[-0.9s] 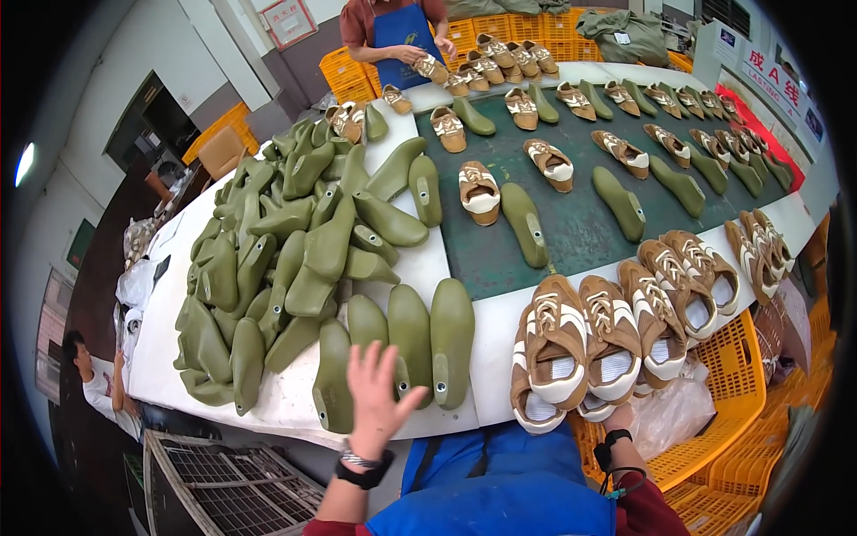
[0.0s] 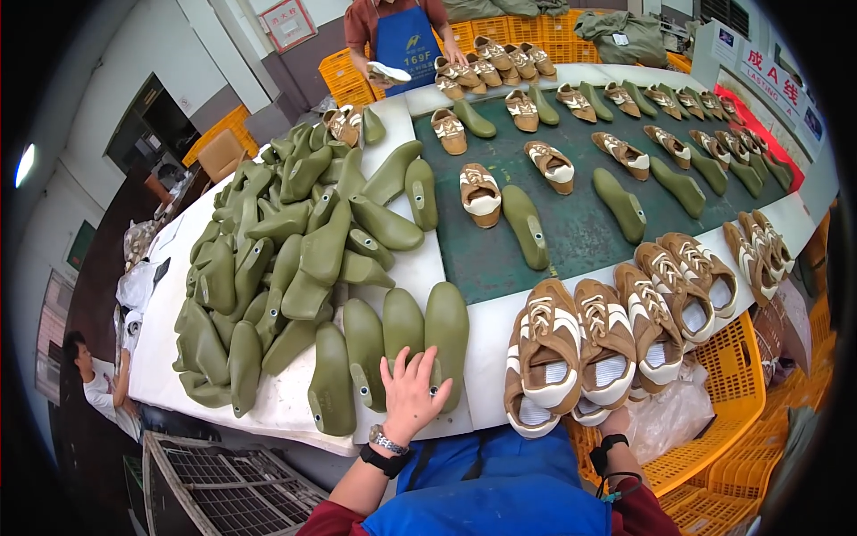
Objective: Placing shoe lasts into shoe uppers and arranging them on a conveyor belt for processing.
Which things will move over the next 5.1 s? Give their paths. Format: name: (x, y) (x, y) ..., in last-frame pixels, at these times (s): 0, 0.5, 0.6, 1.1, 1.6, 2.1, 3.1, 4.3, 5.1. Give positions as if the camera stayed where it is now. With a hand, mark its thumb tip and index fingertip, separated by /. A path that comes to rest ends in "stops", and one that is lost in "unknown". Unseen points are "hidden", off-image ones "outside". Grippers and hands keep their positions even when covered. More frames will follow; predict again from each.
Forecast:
brown and white shoe upper: (349, 127) (349, 127) (349, 127) (349, 127) (349, 127) (349, 127) (349, 127) (257, 205) (487, 390)
brown and white shoe upper: (336, 125) (336, 125) (336, 125) (336, 125) (336, 125) (336, 125) (336, 125) (251, 248) (421, 316)
green plastic shoe last: (420, 193) (420, 193) (420, 193) (420, 193) (420, 193) (414, 169) (394, 147) stops
left hand: (447, 382)/(432, 350) (446, 380)/(432, 348) (446, 379)/(432, 349) (447, 380)/(432, 349) (414, 239)/(423, 203) (408, 211)/(412, 178) (322, 290)/(314, 249) (227, 243)/(229, 243) (319, 422)/(333, 396)
right hand: (598, 410)/(608, 406) (600, 407)/(607, 404) (601, 405)/(608, 403) (597, 406)/(607, 405) (599, 406)/(606, 406) (595, 407)/(602, 405) (601, 404)/(607, 402) (600, 407)/(608, 405) (490, 362)/(473, 346)

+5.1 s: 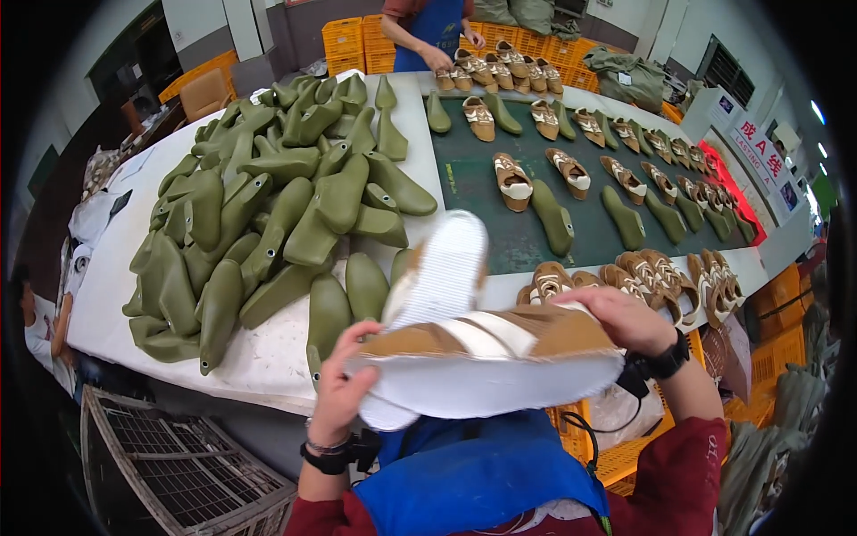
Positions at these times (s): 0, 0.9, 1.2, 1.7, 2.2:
brown and white shoe upper: (485, 359) (288, 328) (298, 335) (403, 303) (469, 285)
brown and white shoe upper: (439, 279) (304, 301) (262, 308) (355, 271) (297, 271)
green plastic shoe last: hidden (469, 221) (476, 215) (459, 194) (459, 194)
left hand: (375, 372)/(385, 344) (276, 408)/(251, 382) (254, 394)/(259, 374) (315, 356)/(319, 333) (313, 325)/(299, 325)
right hand: (581, 305)/(549, 297) (478, 242)/(471, 242) (479, 231)/(468, 221) (456, 193)/(442, 205) (551, 338)/(548, 303)

